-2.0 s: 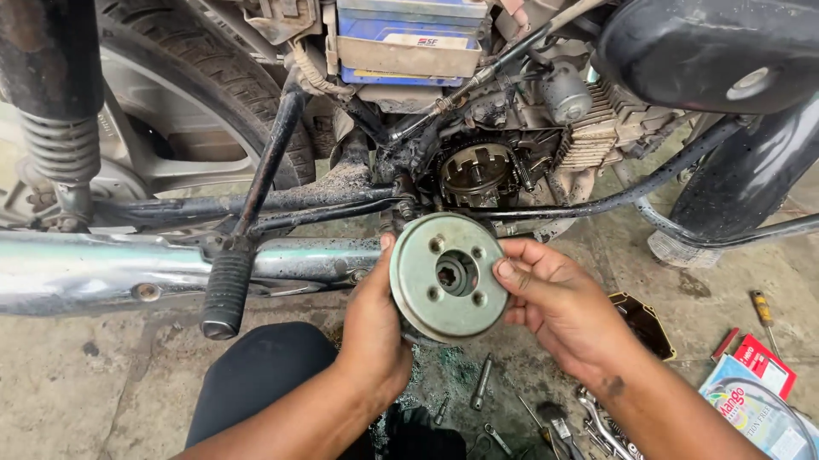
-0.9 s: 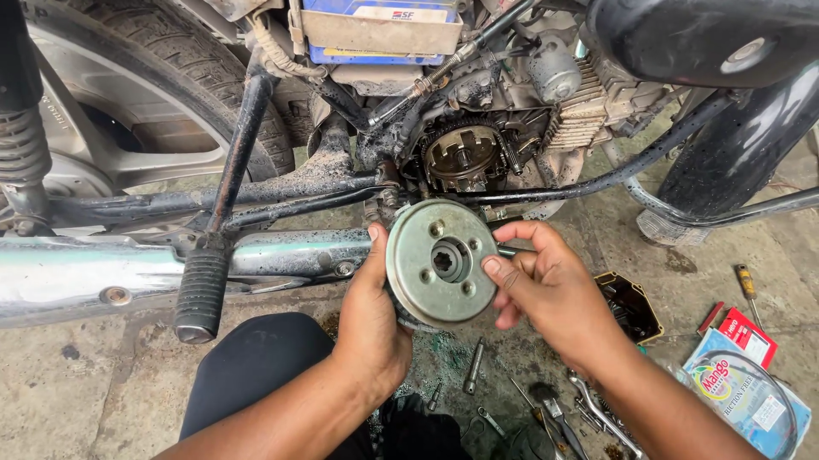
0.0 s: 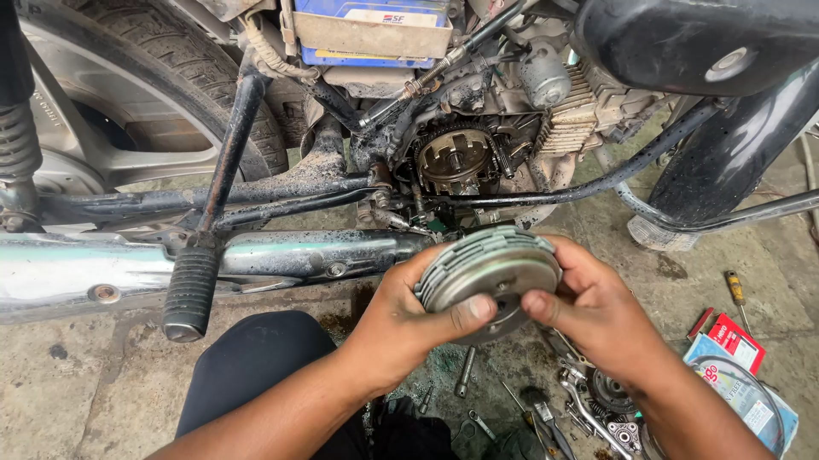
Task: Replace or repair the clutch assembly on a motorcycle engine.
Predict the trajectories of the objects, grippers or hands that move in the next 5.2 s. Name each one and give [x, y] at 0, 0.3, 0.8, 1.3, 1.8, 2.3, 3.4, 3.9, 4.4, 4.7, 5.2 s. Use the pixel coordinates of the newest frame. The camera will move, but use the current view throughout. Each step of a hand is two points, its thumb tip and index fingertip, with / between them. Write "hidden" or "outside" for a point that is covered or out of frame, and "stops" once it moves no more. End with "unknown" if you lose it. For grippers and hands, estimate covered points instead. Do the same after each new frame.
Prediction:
round metal clutch plate assembly: [489, 281] [509, 280] [487, 339] [472, 335] [472, 338] [467, 339] [475, 326] [481, 319] [526, 329] [534, 333] [547, 348]
left hand: [485, 310]/[488, 259] [479, 313]/[458, 223] [447, 273]/[504, 277] [430, 262]/[523, 280] [429, 266]/[506, 269] [425, 270]/[499, 267] [447, 278]/[471, 244] [453, 257]/[517, 263] [523, 316]/[542, 287] [537, 311]/[558, 286] [548, 328]/[570, 297]
right hand: [524, 299]/[520, 240] [530, 333]/[554, 265] [504, 376]/[512, 277] [471, 343]/[474, 286] [459, 329]/[448, 286] [456, 340]/[445, 293] [472, 313]/[461, 271] [458, 394]/[506, 245] [479, 378]/[577, 257] [490, 371]/[592, 260] [499, 385]/[596, 271]

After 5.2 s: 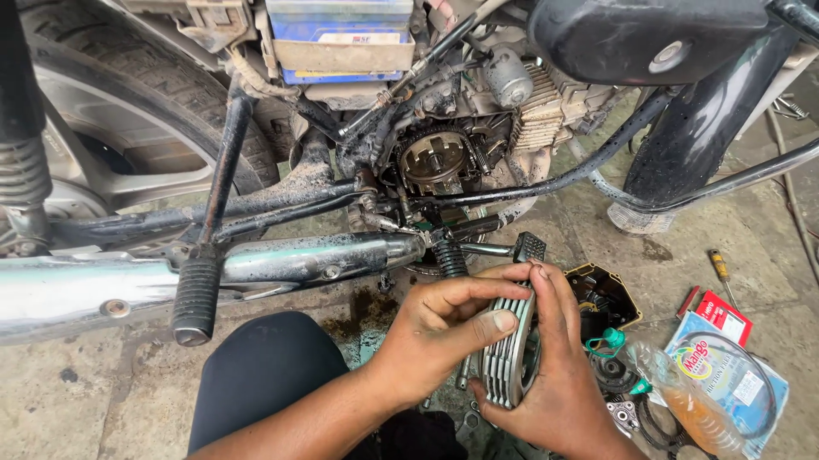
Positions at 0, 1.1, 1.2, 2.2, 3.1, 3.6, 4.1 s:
round metal clutch plate assembly: [511, 342] [462, 206] [452, 195] [442, 182] stops
left hand: [506, 323]/[524, 293] [453, 242]/[431, 212] [441, 229]/[422, 198] [427, 210]/[415, 179] [422, 207]/[408, 176] [426, 202]/[408, 174] [429, 199]/[411, 179]
right hand: [475, 384]/[547, 267] [440, 230]/[501, 180] [432, 219]/[489, 171] [423, 202]/[480, 162] [420, 200]/[478, 162] [414, 195]/[491, 170] [416, 196]/[488, 166]

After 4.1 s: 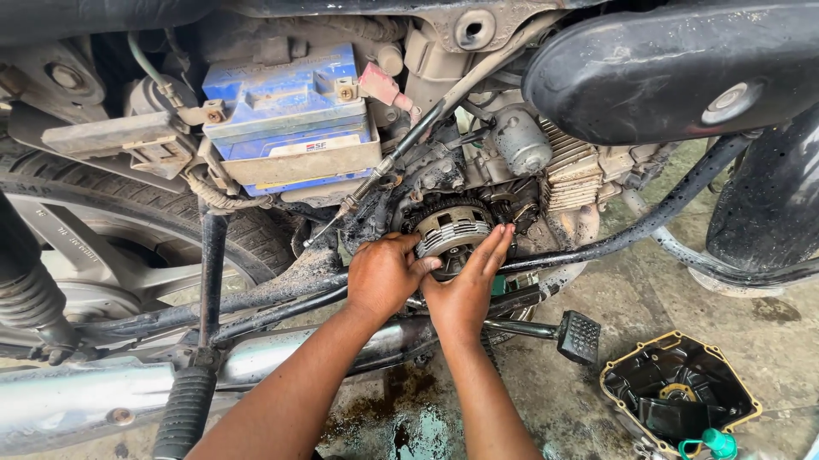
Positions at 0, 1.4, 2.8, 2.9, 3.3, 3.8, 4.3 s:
right hand: [427, 262]/[506, 225] [425, 281]/[506, 233] [428, 286]/[479, 226] [424, 285]/[487, 232] [429, 280]/[483, 233] [422, 279]/[474, 225] [427, 283]/[460, 224]

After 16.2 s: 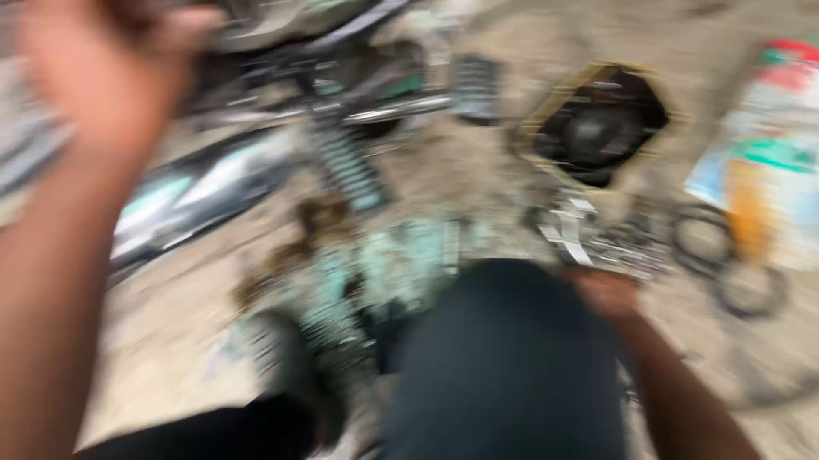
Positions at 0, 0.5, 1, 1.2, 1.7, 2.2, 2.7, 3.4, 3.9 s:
dark navy cloth rag: [394, 339] [417, 339] [637, 267] [621, 260] [469, 207] [256, 341] [499, 303] [560, 305] [640, 353]
small dark metal washer: hidden [641, 204] hidden hidden hidden [491, 228] [557, 226] [585, 225] hidden
right hand: [566, 300]/[562, 281] [649, 230]/[653, 222] [658, 205]/[631, 191] [606, 213]/[576, 201] [532, 24]/[460, 30] [433, 104]/[411, 160] [521, 273]/[539, 252] [599, 198]/[589, 219] [701, 230]/[658, 217]

